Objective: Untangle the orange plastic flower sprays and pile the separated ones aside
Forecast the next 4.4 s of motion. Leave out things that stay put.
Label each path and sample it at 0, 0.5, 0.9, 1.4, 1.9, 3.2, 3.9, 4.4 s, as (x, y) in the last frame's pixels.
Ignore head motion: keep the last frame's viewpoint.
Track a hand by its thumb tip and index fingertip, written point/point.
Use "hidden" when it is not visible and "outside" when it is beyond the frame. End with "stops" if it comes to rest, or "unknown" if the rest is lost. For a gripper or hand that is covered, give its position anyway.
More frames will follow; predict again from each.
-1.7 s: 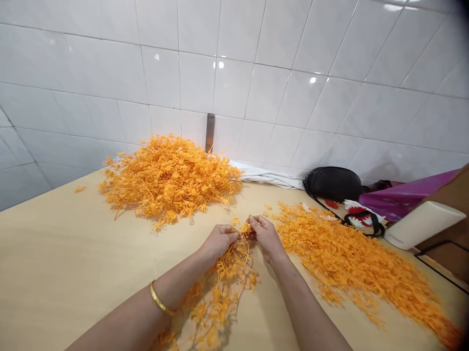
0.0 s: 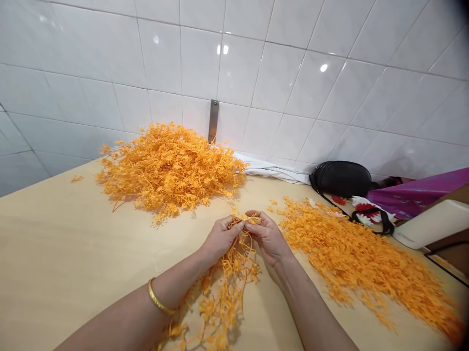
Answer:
tangled bunch of orange plastic flower sprays: (224, 278) (223, 280) (223, 280) (222, 283) (226, 278) (225, 282) (226, 289) (222, 284)
left hand: (247, 221)/(245, 229) (250, 229)/(245, 229) (250, 231)/(244, 230) (251, 230)/(248, 233) (252, 236)/(246, 242) (254, 234)/(243, 244) (257, 244)/(246, 253) (229, 208)/(244, 228)
right hand: (245, 225)/(248, 215) (246, 224)/(250, 221) (245, 225)/(247, 221) (252, 217)/(256, 223) (311, 210)/(314, 218) (253, 216)/(258, 231) (260, 212)/(261, 220) (278, 213)/(278, 211)

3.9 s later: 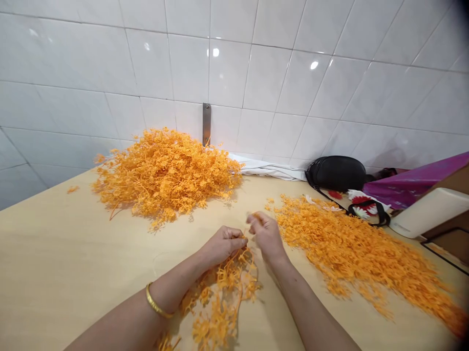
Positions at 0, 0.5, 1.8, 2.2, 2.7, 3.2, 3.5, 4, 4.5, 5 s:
tangled bunch of orange plastic flower sprays: (224, 290) (220, 285) (268, 232) (247, 246) (230, 249) (227, 278) (240, 304) (233, 279) (215, 271) (237, 268)
small orange plastic flower sprig: hidden hidden (212, 288) (212, 288) (212, 288) (242, 316) hidden hidden hidden hidden
left hand: (253, 244)/(242, 253) (224, 210)/(240, 229) (209, 205)/(205, 207) (213, 210)/(209, 213) (211, 222)/(205, 227) (197, 261)/(202, 251) (204, 276)/(206, 280) (209, 275)/(211, 286) (195, 273)/(205, 275) (175, 293)/(162, 308)
right hand: (255, 212)/(257, 220) (273, 212)/(273, 210) (304, 203)/(300, 209) (267, 226)/(266, 217) (239, 306)/(228, 284) outside outside/(277, 350) (254, 290)/(255, 293) (213, 296)/(217, 258) (270, 207)/(274, 213)

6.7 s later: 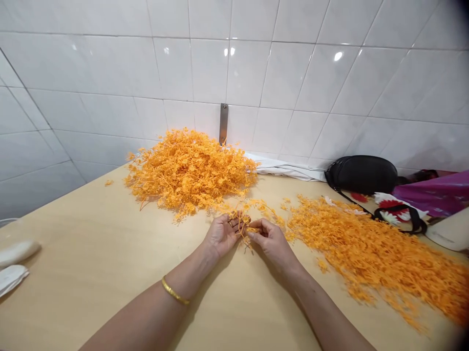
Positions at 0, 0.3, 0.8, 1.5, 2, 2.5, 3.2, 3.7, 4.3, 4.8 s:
tangled bunch of orange plastic flower sprays: (242, 218) (251, 215) (250, 213) (252, 217) (245, 215) (245, 216) (246, 216) (244, 215) (242, 219) (253, 215)
left hand: (235, 218)/(239, 214) (229, 209)/(243, 217) (233, 209)/(246, 215) (251, 223)/(249, 227) (252, 228)/(248, 231) (250, 227)/(249, 232) (251, 228)/(249, 234) (250, 224)/(241, 235) (248, 222)/(242, 234) (239, 219)/(232, 206)
right hand: (247, 232)/(250, 230) (257, 226)/(262, 225) (264, 224)/(264, 218) (258, 230)/(261, 225) (256, 226)/(253, 230) (256, 225)/(261, 237) (261, 217)/(259, 221) (289, 211)/(290, 222) (286, 222)/(288, 220) (272, 220)/(274, 231)

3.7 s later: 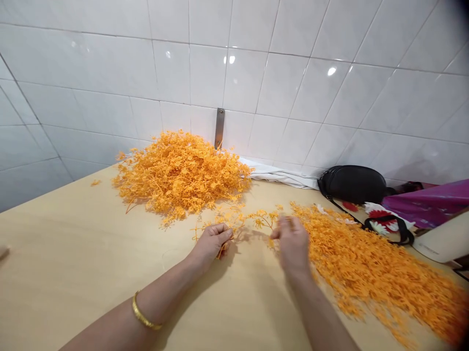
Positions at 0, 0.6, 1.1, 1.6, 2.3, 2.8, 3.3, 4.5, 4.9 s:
tangled bunch of orange plastic flower sprays: (234, 222) (232, 226) (243, 223) (228, 232) (222, 230) (205, 225) (206, 223) stops
small orange plastic flower sprig: hidden hidden hidden hidden (242, 272) (240, 273) (258, 247) (262, 246) (262, 246)
left hand: (239, 232)/(230, 243) (238, 230)/(232, 242) (229, 226)/(223, 212) (244, 232)/(246, 247) (239, 233)/(237, 234) (227, 225)/(224, 226) (229, 224)/(228, 225) (233, 226)/(232, 226) (234, 229)/(230, 231)
right hand: (280, 220)/(280, 231) (277, 230)/(279, 228) (262, 228)/(264, 240) (247, 243)/(247, 253) (248, 229)/(251, 243) (293, 219)/(290, 227) (257, 253)/(257, 253) (225, 246)/(231, 246) (225, 254)/(235, 265)

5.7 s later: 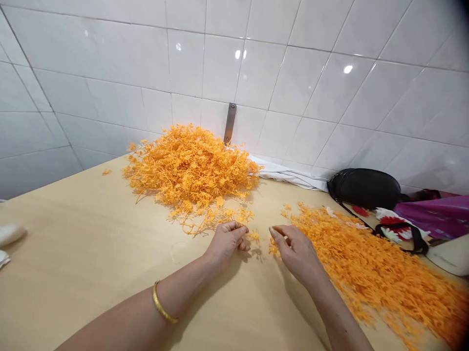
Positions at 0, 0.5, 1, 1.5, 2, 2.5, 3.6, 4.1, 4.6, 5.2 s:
tangled bunch of orange plastic flower sprays: (222, 220) (221, 220) (225, 223) (236, 223) (241, 223) (236, 220) (239, 221) (254, 230) (246, 217) (244, 218)
left hand: (250, 227)/(248, 232) (250, 230)/(246, 235) (257, 238)/(251, 245) (257, 242)/(249, 254) (259, 242)/(246, 253) (253, 241)/(245, 252) (259, 245)/(252, 259) (255, 246)/(247, 260) (246, 233)/(245, 245) (252, 240)/(251, 252)
right hand: (272, 232)/(269, 235) (274, 232)/(275, 246) (262, 228)/(268, 220) (264, 238)/(261, 234) (270, 225)/(274, 243) (290, 226)/(282, 220) (268, 224)/(271, 242) (336, 246)/(326, 235) (317, 246)/(313, 235) (260, 229)/(261, 227)

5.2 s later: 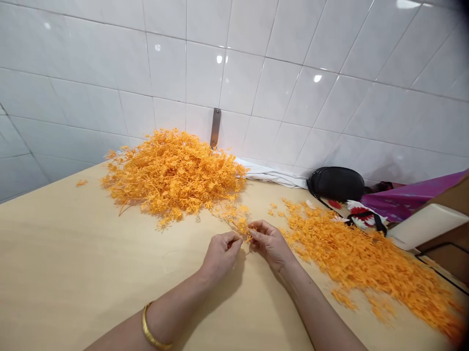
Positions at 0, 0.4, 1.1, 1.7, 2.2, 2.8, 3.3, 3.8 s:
tangled bunch of orange plastic flower sprays: (234, 220) (233, 229) (240, 227) (239, 220) (242, 216) (244, 215) (255, 220) (254, 221)
left hand: (243, 241)/(243, 252) (241, 229)/(253, 247) (249, 222)/(247, 233) (252, 225)/(248, 226) (255, 229)/(252, 231) (255, 228)/(255, 240) (257, 234)/(256, 248) (258, 235)/(256, 249)
right hand: (250, 229)/(251, 227) (244, 240)/(244, 241) (257, 234)/(251, 237) (255, 227)/(249, 228) (260, 225)/(261, 235) (263, 225)/(256, 213) (276, 215)/(270, 221) (330, 209)/(326, 216)

